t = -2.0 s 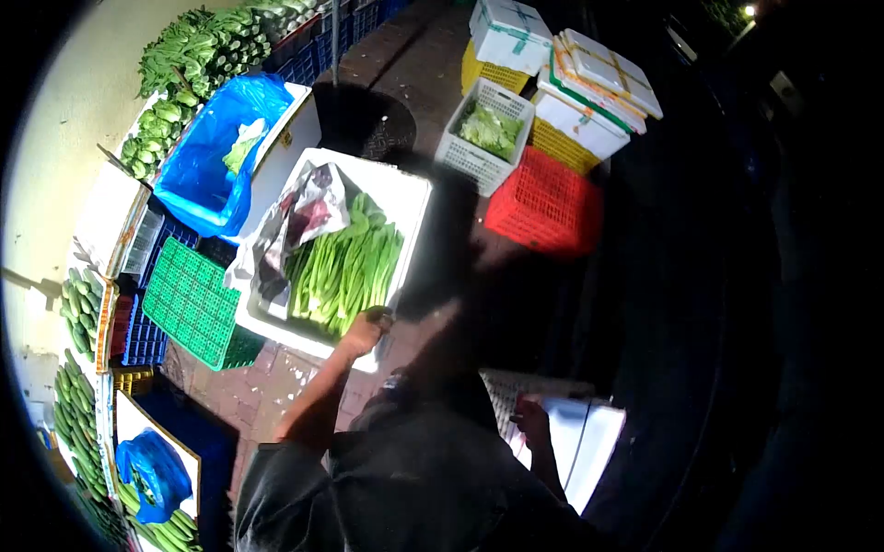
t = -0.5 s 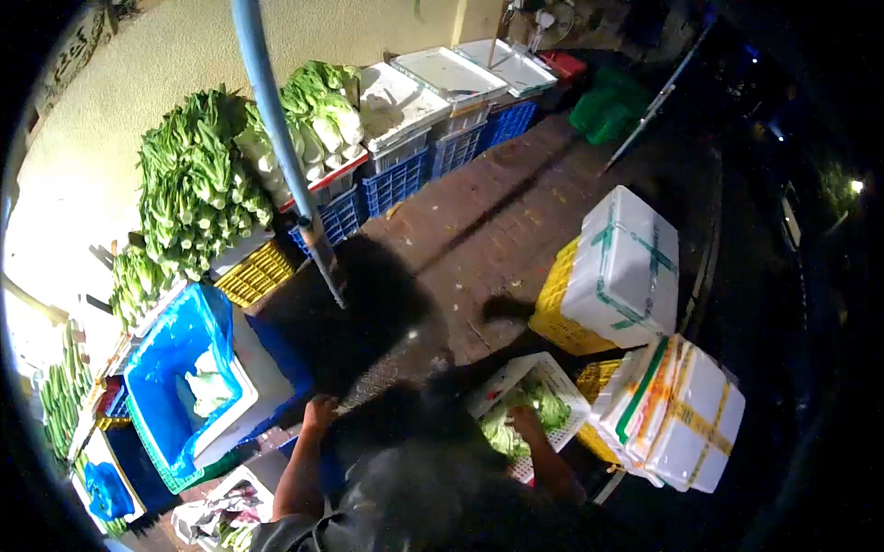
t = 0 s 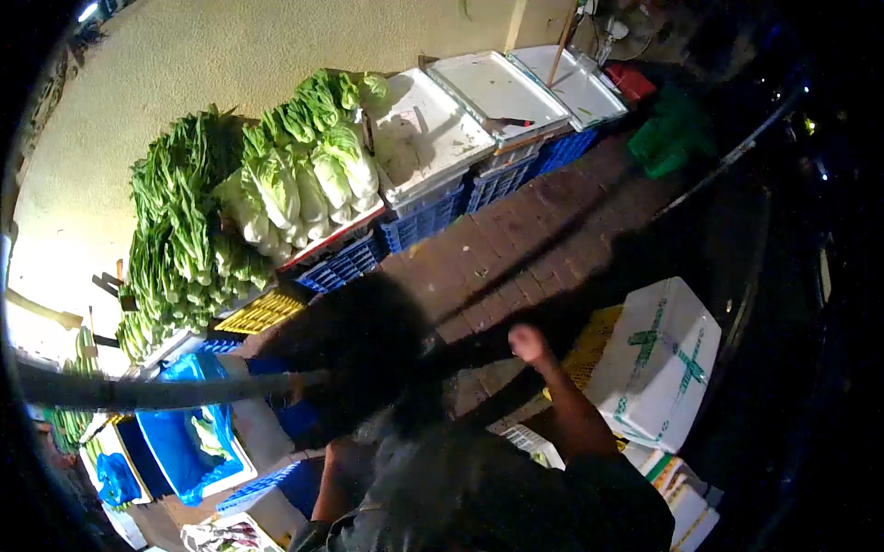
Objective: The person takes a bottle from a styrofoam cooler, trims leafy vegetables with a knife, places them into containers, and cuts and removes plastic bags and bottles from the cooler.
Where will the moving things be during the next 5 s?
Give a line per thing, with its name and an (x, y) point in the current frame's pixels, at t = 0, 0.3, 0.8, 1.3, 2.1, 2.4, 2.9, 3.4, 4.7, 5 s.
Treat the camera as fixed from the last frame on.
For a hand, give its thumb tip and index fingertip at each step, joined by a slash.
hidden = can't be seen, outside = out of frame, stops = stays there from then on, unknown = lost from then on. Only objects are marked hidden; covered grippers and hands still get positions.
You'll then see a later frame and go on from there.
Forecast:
knife with red and black handle: (511, 121) (511, 121) (506, 118) (525, 103) (383, 419) (292, 474) (219, 443) (268, 439) hidden hidden
large napa cabbage: (212, 439) (212, 439) (212, 439) (212, 439) (212, 439) (212, 439) (212, 439) (205, 433) (267, 513) (342, 537)
left hand: (354, 443)/(350, 437) (359, 402)/(355, 401) (436, 392)/(433, 392) (445, 365)/(446, 370) (439, 493)/(442, 490) (375, 527)/(375, 524) (220, 485)/(223, 483) (217, 427)/(221, 452) (248, 506)/(266, 500) (328, 532)/(353, 529)
right hand: (510, 335)/(511, 335) (518, 235)/(520, 234) (515, 120)/(513, 113) (520, 106)/(519, 102) (394, 423)/(390, 420) (290, 484)/(295, 483) (213, 453)/(219, 453) (257, 448)/(260, 448) outside/(290, 549) outside

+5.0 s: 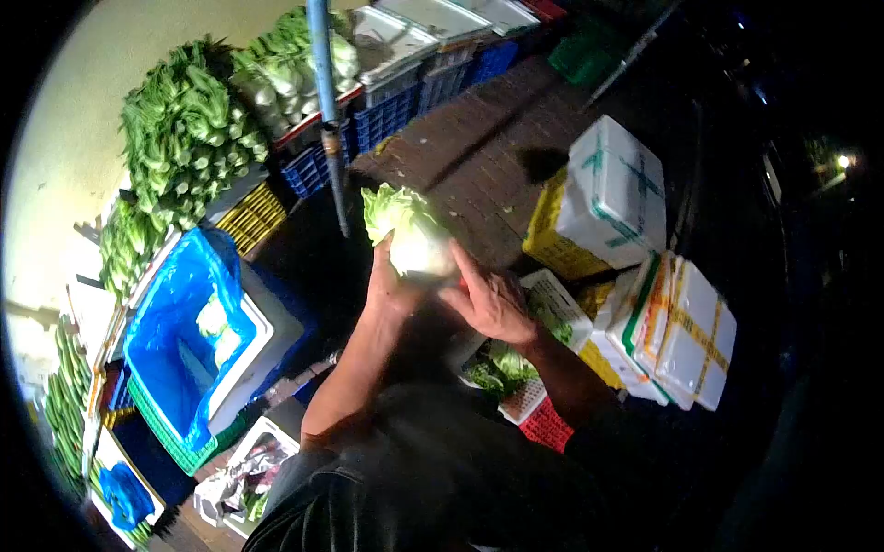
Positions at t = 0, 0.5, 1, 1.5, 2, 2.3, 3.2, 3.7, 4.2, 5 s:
knife with red and black handle: hidden hidden hidden (526, 266) (529, 266) (581, 289) (484, 335) (495, 291) (498, 218) (498, 121)
large napa cabbage: (409, 232) (475, 240) (471, 229) (471, 223) (484, 232) (523, 232) (376, 257) (418, 177) (357, 39) (318, 47)
left hand: (391, 232)/(417, 222) (466, 231)/(489, 234) (462, 219)/(484, 220) (460, 213)/(485, 215) (477, 221)/(498, 222) (520, 222)/(541, 225) (353, 260)/(384, 258) (394, 174)/(420, 175) (350, 34)/(361, 32) (329, 36)/(307, 52)
right hand: (446, 296)/(457, 239) (513, 298)/(524, 252) (518, 281)/(519, 237) (514, 274)/(519, 233) (530, 278)/(536, 246) (579, 302)/(585, 286) (471, 293)/(471, 297) (502, 281)/(503, 289) (533, 193)/(535, 206) (484, 108)/(487, 120)

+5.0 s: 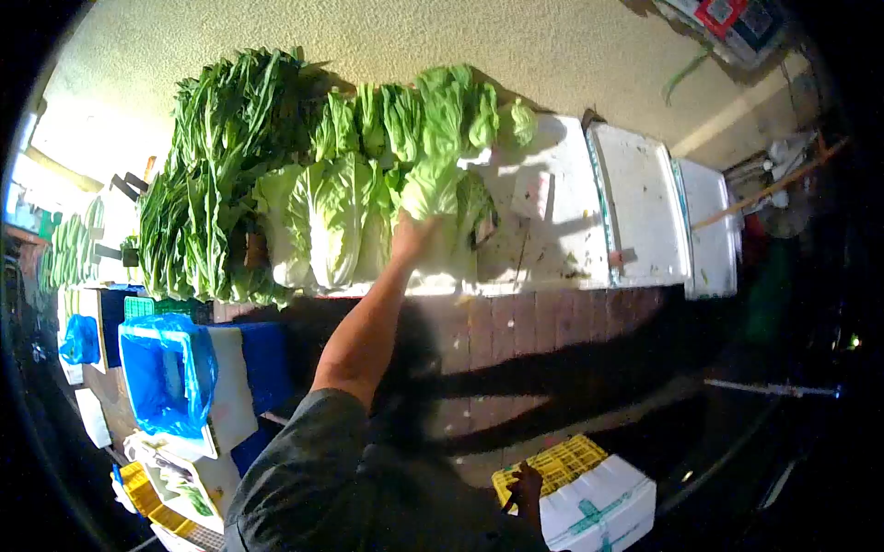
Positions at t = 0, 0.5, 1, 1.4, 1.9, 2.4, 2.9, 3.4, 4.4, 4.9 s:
knife with red and black handle: (515, 490) (525, 466) (536, 469) hidden hidden hidden hidden hidden hidden hidden
large napa cabbage: (431, 200) (430, 196) (415, 209) (415, 223) stops
pale green napa cabbage: (193, 371) (193, 371) (193, 371) (193, 371) (193, 371) (193, 371) (193, 371) (248, 395) (229, 436) (231, 459)
left hand: (442, 217)/(402, 208) (439, 219)/(392, 205) (426, 247)/(376, 234) (403, 440)/(396, 427) (243, 465)/(240, 465) (208, 432)/(205, 430) (251, 462)/(252, 460) (246, 407)/(235, 416) (193, 459)/(200, 452) (197, 487)/(206, 481)
right hand: (526, 464)/(520, 467) (527, 445)/(521, 453) (535, 455)/(531, 461) (531, 430)/(532, 428) (483, 443)/(483, 450) (424, 491)/(431, 496) (400, 493)/(410, 495) (390, 512)/(408, 513) (215, 499)/(200, 478) (226, 517)/(212, 500)

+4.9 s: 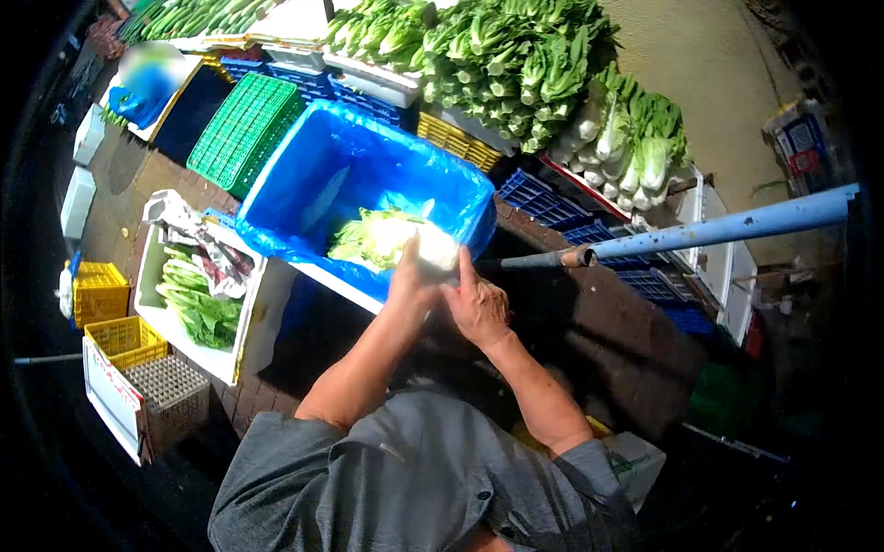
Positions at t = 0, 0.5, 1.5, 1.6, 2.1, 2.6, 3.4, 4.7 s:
knife with red and black handle: hidden hidden hidden (503, 276) hidden hidden (453, 360) (566, 352)
pale green napa cabbage: (414, 243) (414, 228) (446, 239) (453, 241) (491, 226) (483, 247) (471, 262) (607, 298)
left hand: (410, 232)/(432, 231) (420, 223)/(438, 228) (461, 237)/(469, 242) (462, 238)/(470, 241) (443, 229)/(481, 233) (434, 270)/(467, 268) (462, 283)/(476, 283) (611, 335)/(622, 308)
right hand: (447, 288)/(470, 246) (440, 285)/(471, 247) (480, 307)/(500, 279) (492, 316)/(510, 290) (485, 461)/(472, 456) (484, 375)/(485, 371) (485, 341)/(483, 339) (591, 331)/(584, 325)

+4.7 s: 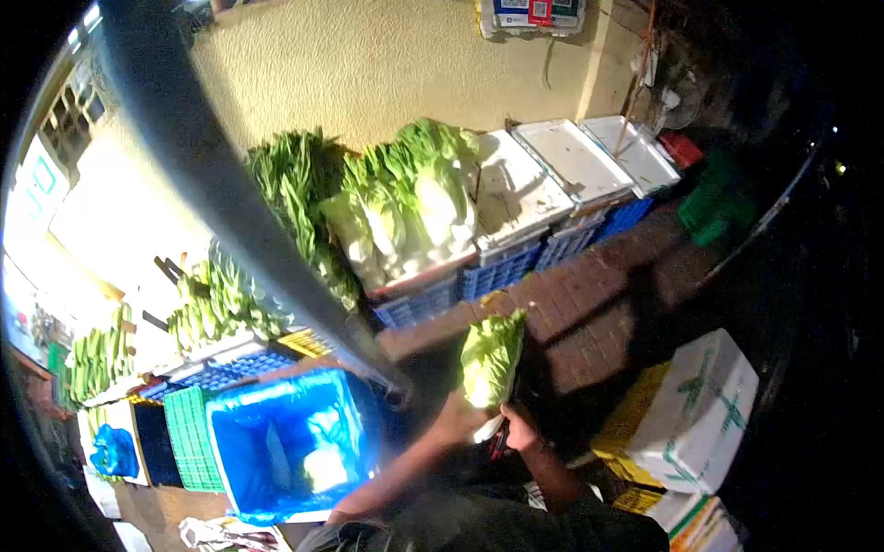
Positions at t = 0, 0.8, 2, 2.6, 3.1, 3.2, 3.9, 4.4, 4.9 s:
knife with red and black handle: (499, 435) (425, 200) (499, 421) (376, 469) (330, 452) (330, 451) (319, 439) (297, 485) (297, 490)
pale green napa cabbage: (490, 362) (409, 199) (393, 209) stops
slender napa cabbage: (325, 469) (325, 469) (325, 469) (325, 469) (326, 471) (326, 470) (301, 461) (271, 478) (288, 476)
left hand: (495, 412)/(489, 378) (374, 486)/(376, 490) (325, 452)/(330, 456) (360, 469)/(357, 472) (344, 497)/(336, 489) (337, 498)/(331, 491) (312, 493)/(320, 489) (264, 485)/(274, 466) (275, 478)/(282, 464)
right hand: (501, 402)/(495, 399) (413, 201)/(427, 188) (482, 412)/(483, 412) (358, 477)/(357, 465) (338, 464)/(326, 443) (339, 463)/(327, 443) (307, 452)/(318, 450) (274, 470)/(284, 483) (301, 495)/(279, 468)

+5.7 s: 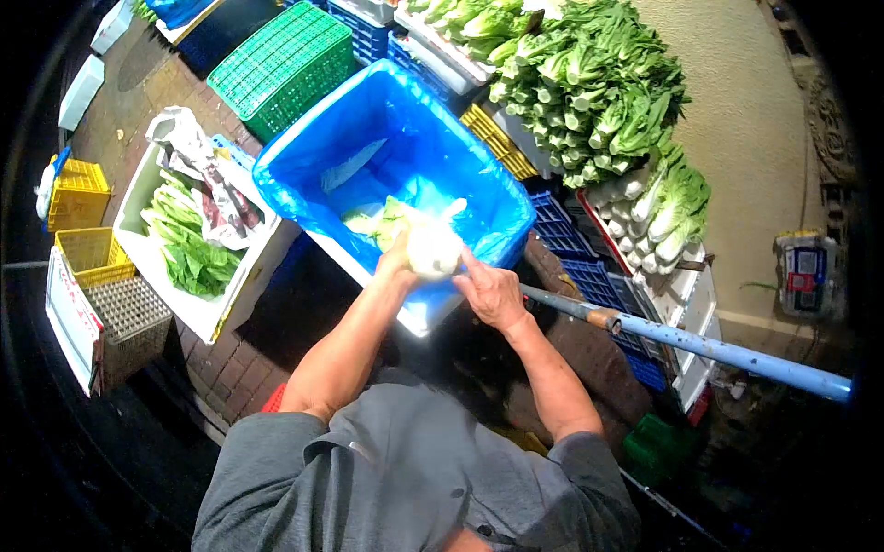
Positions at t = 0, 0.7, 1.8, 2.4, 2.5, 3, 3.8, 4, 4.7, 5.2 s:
knife with red and black handle: (464, 260) (473, 254) (476, 311) (522, 372) (526, 377) (548, 407) (693, 265) (697, 271) (696, 266) hidden
slender napa cabbage: (423, 241) (402, 219) (436, 206) (525, 320) (529, 341) (611, 374) (715, 260) (723, 263) (725, 267) (705, 255)
left hand: (401, 225)/(431, 226) (388, 218)/(404, 214) (449, 240)/(437, 215) (504, 338)/(503, 327) (512, 355)/(508, 342) (589, 384)/(585, 363) (479, 302)/(461, 302) (487, 298)/(470, 300) (461, 254)/(452, 254) (441, 257)/(423, 253)
right hand: (460, 278)/(465, 243) (459, 252)/(462, 249) (471, 286)/(475, 283) (468, 374)/(494, 348) (474, 385)/(496, 362) (582, 394)/(572, 381) (693, 261)/(695, 263) (697, 266)/(699, 269) (694, 262)/(696, 264) (540, 352)/(541, 352)

